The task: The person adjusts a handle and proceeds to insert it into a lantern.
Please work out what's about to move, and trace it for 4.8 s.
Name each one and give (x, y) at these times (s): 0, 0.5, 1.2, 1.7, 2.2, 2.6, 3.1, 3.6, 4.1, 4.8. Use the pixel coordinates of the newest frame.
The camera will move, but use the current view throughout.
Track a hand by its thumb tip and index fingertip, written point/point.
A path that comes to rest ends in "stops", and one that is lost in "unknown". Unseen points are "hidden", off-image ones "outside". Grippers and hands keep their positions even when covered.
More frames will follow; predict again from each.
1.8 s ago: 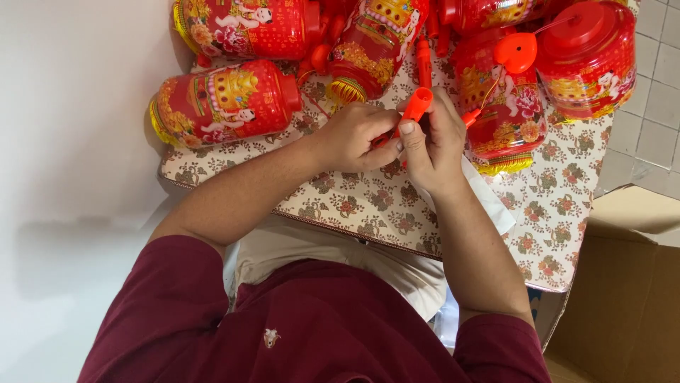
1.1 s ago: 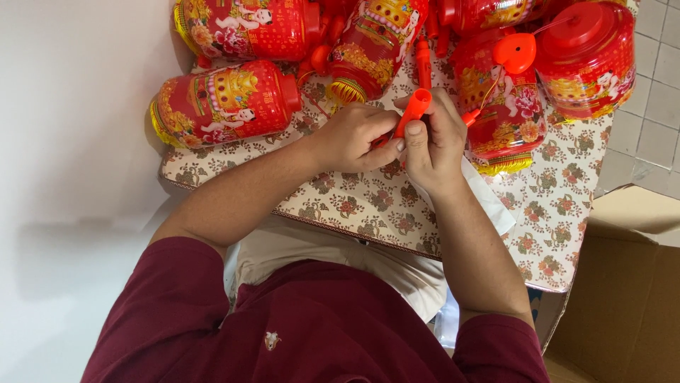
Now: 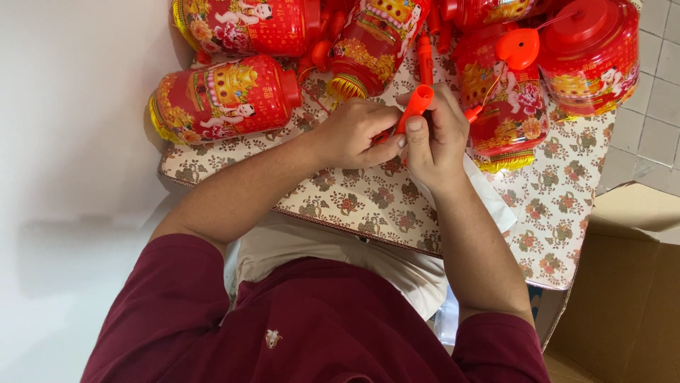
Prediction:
red plastic handle tube: (415, 107) (416, 108) (415, 110) (418, 112) (415, 103) (446, 104) (427, 129) (427, 118) (430, 107) (426, 149)
red handle cap with stem: (385, 135) (384, 136) (383, 134) (386, 137) (383, 130) (373, 108) (374, 107) (385, 101) (395, 101) (404, 129)
red lantern with yellow tassel: (225, 99) (225, 99) (225, 99) (225, 99) (225, 99) (225, 99) (225, 99) (225, 99) (224, 103) (243, 92)
left hand: (406, 139)/(388, 136) (407, 138)/(390, 136) (404, 135)/(391, 130) (408, 140)/(397, 135) (407, 134)/(397, 128) (370, 114)/(384, 106) (378, 108)/(390, 105) (397, 117)/(387, 85) (393, 104)/(392, 89) (398, 127)/(406, 115)
right hand: (417, 114)/(398, 97) (415, 113)/(398, 97) (411, 114)/(400, 95) (419, 120)/(402, 106) (405, 116)/(405, 83) (429, 109)/(438, 84) (413, 110)/(416, 106) (422, 106)/(422, 92) (424, 107)/(430, 84) (391, 135)/(406, 112)

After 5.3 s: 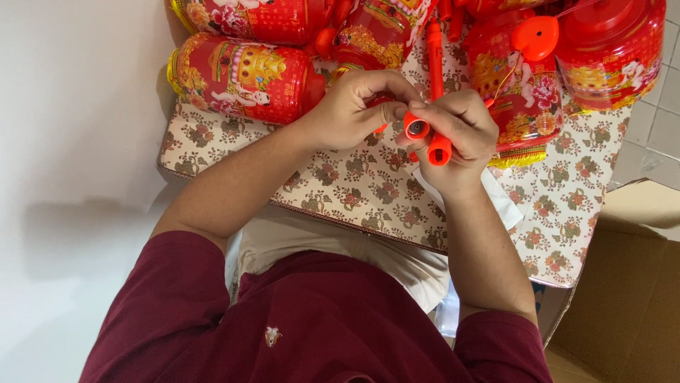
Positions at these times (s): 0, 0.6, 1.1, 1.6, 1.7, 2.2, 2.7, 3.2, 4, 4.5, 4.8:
red plastic handle tube: (440, 150) (437, 142) (436, 142) (436, 133) (436, 133) (438, 135) (435, 135) (437, 135) (441, 138) (452, 142) (447, 145)
red handle cap with stem: (416, 126) (415, 119) (413, 120) (413, 111) (414, 111) (416, 114) (414, 112) (415, 112) (418, 114) (427, 114) (420, 117)
left hand: (411, 108)/(420, 104) (410, 109)/(417, 102) (411, 117)/(417, 113) (419, 121)/(406, 104) (418, 108)/(411, 101) (406, 105)/(429, 98) (411, 102)/(419, 99) (409, 101)/(419, 98) (411, 104)/(414, 102) (408, 111)/(424, 99) (413, 112)/(415, 106)
right hand: (400, 136)/(415, 108) (403, 124)/(413, 100) (401, 130)/(413, 103) (399, 118)/(412, 93) (400, 118)/(414, 93) (402, 121)/(416, 94) (399, 121)/(411, 93) (403, 120)/(413, 90) (401, 127)/(415, 97) (409, 126)/(425, 98) (402, 129)/(420, 99)

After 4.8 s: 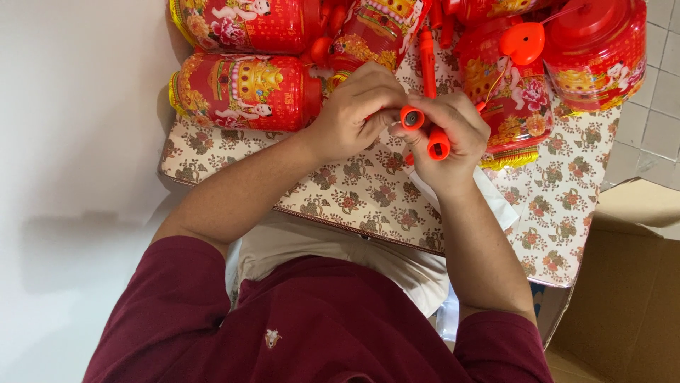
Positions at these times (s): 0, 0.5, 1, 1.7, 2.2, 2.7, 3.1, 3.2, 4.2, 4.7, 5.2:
red plastic handle tube: (439, 145) (437, 140) (429, 99) (414, 97) (424, 101) (415, 100) (416, 94) (412, 96) (427, 94) stops
red handle cap with stem: (412, 117) (409, 113) (397, 86) (389, 91) (393, 86) (392, 92) (388, 85) (385, 89) (395, 86) stops
left hand: (405, 113)/(407, 107) (406, 121)/(411, 78) (381, 87)/(395, 70) (386, 98)/(389, 83) (388, 95)/(397, 75) (389, 90)/(400, 81) (399, 94)/(400, 74) (396, 92)/(392, 82) (399, 93)/(408, 71) stops
right hand: (394, 129)/(411, 99) (397, 123)/(410, 95) (427, 104)/(436, 92) (414, 99)/(420, 96) (407, 104)/(424, 87) (405, 97)/(418, 86) (402, 101)/(413, 81) (402, 99)/(411, 86) (408, 96)/(417, 76) stops

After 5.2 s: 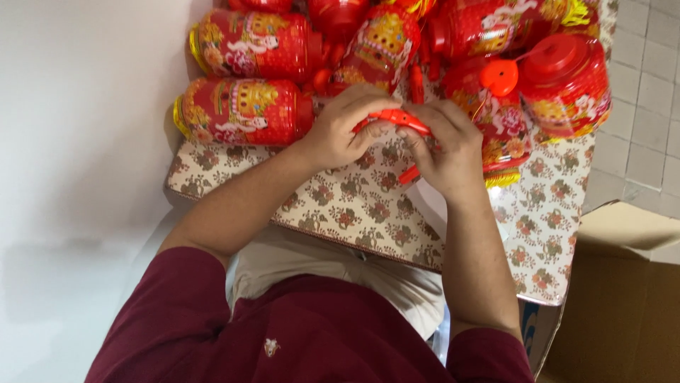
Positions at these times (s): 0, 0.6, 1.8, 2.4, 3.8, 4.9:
red plastic handle tube: (413, 123) (415, 122) (408, 142) (404, 139) (406, 137) (410, 137)
red handle cap with stem: (388, 115) (388, 115) (375, 131) (374, 129) (377, 129) (381, 128)
left hand: (394, 123)/(401, 103) (393, 125)/(400, 103) (385, 138)/(393, 129) (383, 133)/(388, 128) (388, 134)/(392, 129) (389, 134)/(393, 128)
right hand: (397, 126)/(403, 110) (398, 127)/(410, 110) (388, 142)/(392, 134) (389, 140)/(394, 132) (388, 140)/(397, 124) (387, 139)/(395, 125)

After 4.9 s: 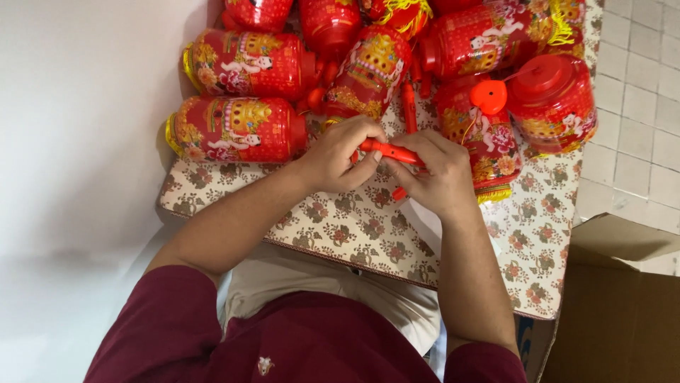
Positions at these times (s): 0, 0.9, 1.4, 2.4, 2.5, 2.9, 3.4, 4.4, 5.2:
red plastic handle tube: (403, 154) (404, 168) (400, 155) (406, 149) stops
red handle cap with stem: (374, 146) (384, 153) (389, 157) (378, 140) stops
left hand: (382, 151)/(386, 145) (397, 175)/(388, 164) (392, 165)/(380, 157) (380, 139)/(387, 137) (381, 140)/(387, 137) (382, 139)/(389, 136) (381, 140)/(389, 135) (382, 140)/(388, 136) (386, 143)/(391, 135)
right hand: (380, 156)/(388, 143) (403, 154)/(413, 191) (395, 157)/(390, 171) (386, 152)/(392, 134) (385, 153)/(392, 136) stops

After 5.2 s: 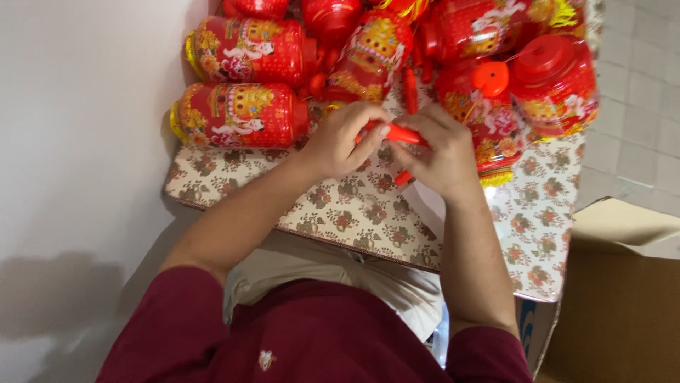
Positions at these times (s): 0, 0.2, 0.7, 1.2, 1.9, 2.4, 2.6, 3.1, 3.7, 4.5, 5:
right hand: (387, 139)/(394, 126) (379, 148)/(386, 138) (380, 149)/(386, 138) (381, 153)/(389, 140) (380, 148)/(386, 139) (379, 148)/(387, 138) (381, 145)/(387, 136) (382, 143)/(390, 130) stops

